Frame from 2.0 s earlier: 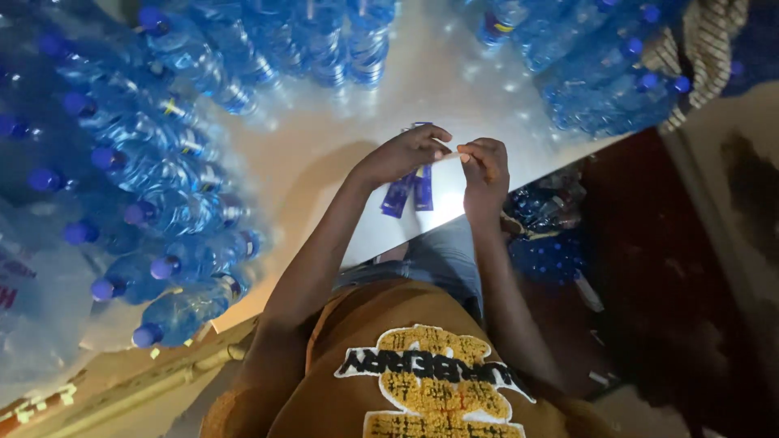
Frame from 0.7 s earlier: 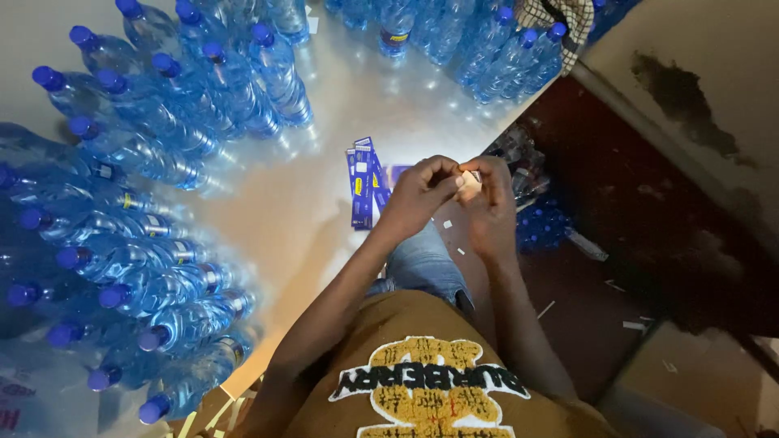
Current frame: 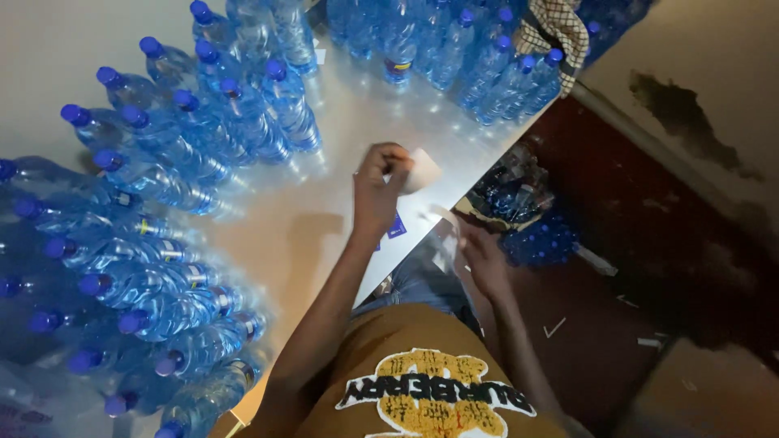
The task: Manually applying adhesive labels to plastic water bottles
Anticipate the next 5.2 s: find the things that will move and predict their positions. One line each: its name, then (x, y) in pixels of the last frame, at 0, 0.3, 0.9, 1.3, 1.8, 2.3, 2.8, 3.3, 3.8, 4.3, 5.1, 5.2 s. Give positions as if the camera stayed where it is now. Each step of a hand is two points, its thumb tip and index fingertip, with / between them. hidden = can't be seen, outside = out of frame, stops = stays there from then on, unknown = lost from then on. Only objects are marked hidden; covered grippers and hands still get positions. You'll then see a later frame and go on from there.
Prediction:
purple adhesive label: (420, 170) (443, 200) (506, 178) (550, 162) (347, 216) (318, 250) (330, 253) (328, 256) (313, 265) (309, 251) (296, 265) (289, 258)
blue plastic water bottle: (292, 107) (292, 107) (292, 107) (283, 97) (292, 181) (289, 200) (308, 201) (309, 206) (293, 220) (288, 205) (248, 207) (193, 210)
left hand: (407, 158)/(403, 152) (449, 185)/(450, 180) (435, 231)/(430, 226) (317, 114)/(270, 105) (324, 192)/(299, 196) (327, 252)/(309, 240) (308, 253)/(308, 263) (308, 252)/(309, 259) (311, 273)/(315, 273) (291, 254)/(291, 262) (281, 266)/(286, 262) (264, 272)/(262, 270)
right hand: (464, 241)/(468, 229) (457, 192)/(458, 184) (647, 222)/(649, 218) (536, 215)/(537, 202) (385, 228)/(394, 203) (349, 230)/(346, 227) (352, 238)/(354, 236) (352, 245)/(353, 244) (319, 226)/(318, 232) (286, 212)/(290, 214) (266, 241)/(257, 211) (238, 248)/(239, 215)

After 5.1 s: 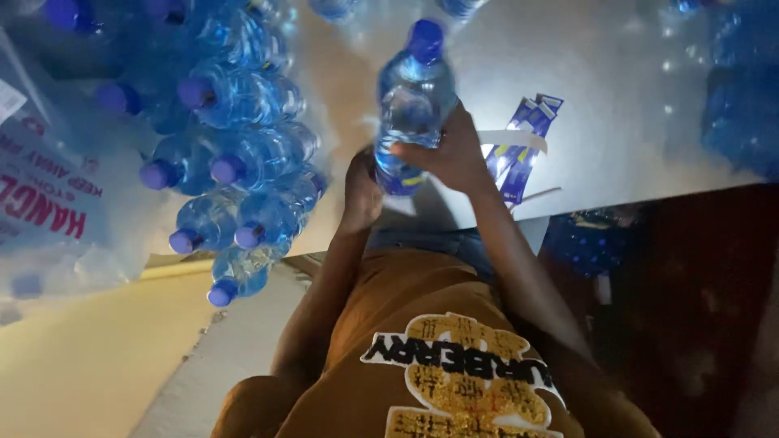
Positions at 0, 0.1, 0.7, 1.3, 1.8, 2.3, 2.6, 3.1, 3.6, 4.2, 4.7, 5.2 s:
purple adhesive label: (399, 178) (398, 166) (391, 109) (385, 113) hidden hidden hidden hidden hidden hidden hidden hidden
blue plastic water bottle: (413, 107) (380, 103) (426, 140) (414, 147) (420, 122) outside outside hidden hidden hidden hidden hidden
white backing paper strip: (511, 139) (511, 139) (511, 139) (511, 139) (511, 139) (509, 140) (508, 142) (506, 143) (537, 234) hidden hidden hidden
purple adhesive label: hidden hidden hidden hidden hidden hidden hidden (529, 161) (534, 145) (596, 193) (652, 214) (662, 267)
left hand: (375, 151)/(382, 149) (355, 146)/(355, 142) (384, 3)/outside outside outside (331, 35)/(324, 21) (369, 32)/(345, 6) (461, 130)/(452, 107) (503, 233)/(501, 233) (592, 189)/(614, 150) (657, 238)/(652, 222) (641, 224)/(620, 213)
right hand: (399, 152)/(409, 103) (363, 134)/(388, 95) (416, 162)/(445, 117) (402, 173)/(435, 123) (396, 142)/(427, 90) outside outside (570, 165)/(586, 154) (544, 111)/(550, 105) (629, 206)/(629, 188) (654, 231)/(651, 214) (686, 306)/(702, 313)

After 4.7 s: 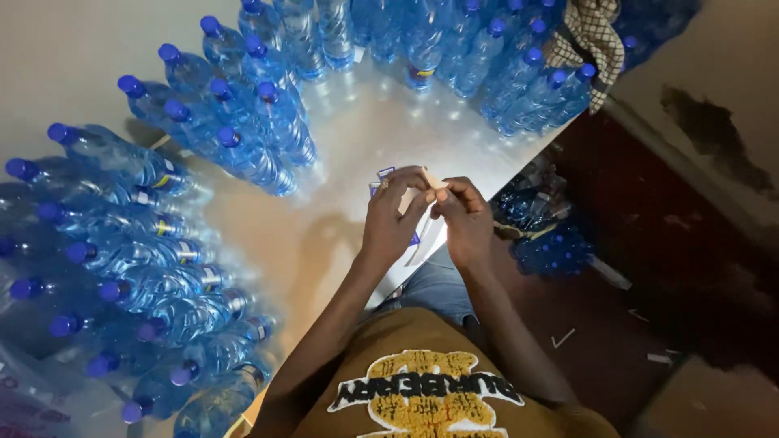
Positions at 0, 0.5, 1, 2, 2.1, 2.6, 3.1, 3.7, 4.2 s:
purple adhesive label: (433, 184) (482, 209) (594, 248) (379, 148) (400, 167) (398, 256) (349, 247) (344, 257) (342, 254)
blue plastic water bottle: (258, 164) (258, 164) (258, 164) (258, 164) (258, 164) (258, 158) (307, 218) (314, 221) (317, 225)
left hand: (433, 192)/(424, 187) (445, 194)/(432, 198) (518, 253)/(520, 232) (413, 207)/(410, 195) (431, 222)/(429, 207) (292, 166)/(247, 161) (319, 223)/(298, 223) (322, 257)/(319, 260) (323, 257)/(317, 261)
right hand: (443, 191)/(439, 185) (510, 221)/(516, 217) (610, 264)/(606, 264) (473, 248)/(476, 233) (461, 220)/(452, 204) (428, 256)/(416, 238) (363, 226)/(367, 220) (365, 230)/(365, 231) (357, 227)/(361, 229)

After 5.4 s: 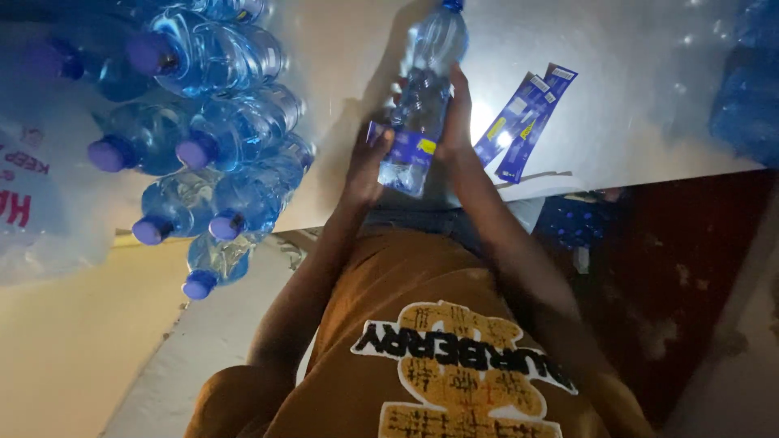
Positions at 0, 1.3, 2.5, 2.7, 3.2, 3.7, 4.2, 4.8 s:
purple adhesive label: (509, 119) (509, 119) (493, 148) (537, 161) (587, 232) (630, 248) (695, 371) (668, 319)
left hand: (391, 133)/(393, 110) (355, 123)/(360, 117) (467, 124)/(470, 121) (531, 134)/(538, 125) (587, 169)/(587, 157) (600, 185)/(590, 178) (589, 279)/(571, 266) (626, 267)/(635, 259)

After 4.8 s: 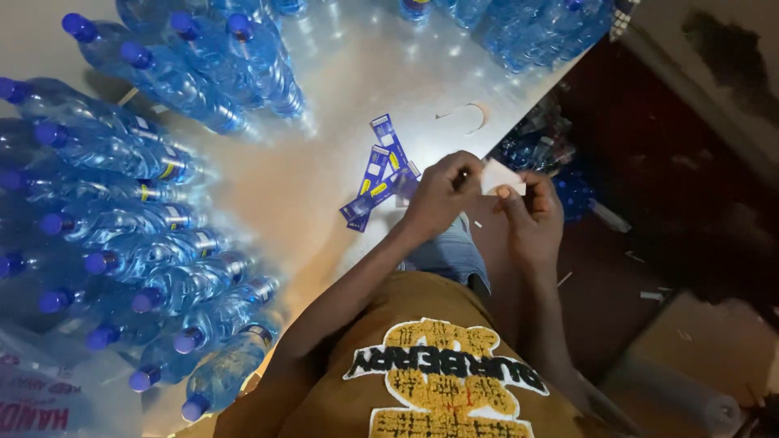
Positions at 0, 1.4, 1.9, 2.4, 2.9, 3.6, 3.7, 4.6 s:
purple adhesive label: (502, 179) (365, 219) (324, 205) (335, 212) (330, 210) (306, 221) (302, 221) (308, 203)
blue plastic water bottle: (268, 71) (289, 97) (306, 176) (314, 174) (314, 178) (294, 192) (289, 192) (304, 158)
left hand: (476, 177)/(475, 168) (308, 105)/(269, 92) (317, 195)/(305, 193) (315, 213)/(314, 223) (313, 206)/(313, 218) (306, 230)/(316, 225) (306, 230)/(317, 223) (305, 206)/(316, 199)
right hand: (507, 187)/(514, 182) (402, 179)/(403, 178) (354, 189)/(356, 188) (365, 196)/(367, 194) (363, 193)/(364, 192) (306, 200)/(310, 191) (303, 194)/(307, 190) (312, 107)/(273, 134)

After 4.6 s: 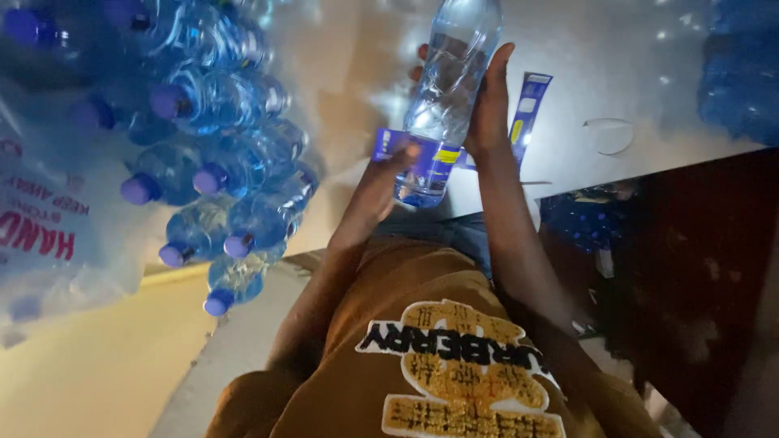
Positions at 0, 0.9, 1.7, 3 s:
purple adhesive label: (422, 156) (399, 154) hidden hidden
blue plastic water bottle: (447, 95) (418, 80) hidden hidden
purple adhesive label: (503, 148) (503, 148) (503, 148) (576, 176)
left hand: (411, 148)/(418, 137) (364, 128)/(361, 112) (356, 90)/(340, 81) (577, 178)/(564, 165)
right hand: (510, 47)/(435, 43) (395, 109)/(422, 70) (451, 116)/(453, 92) (586, 188)/(578, 188)

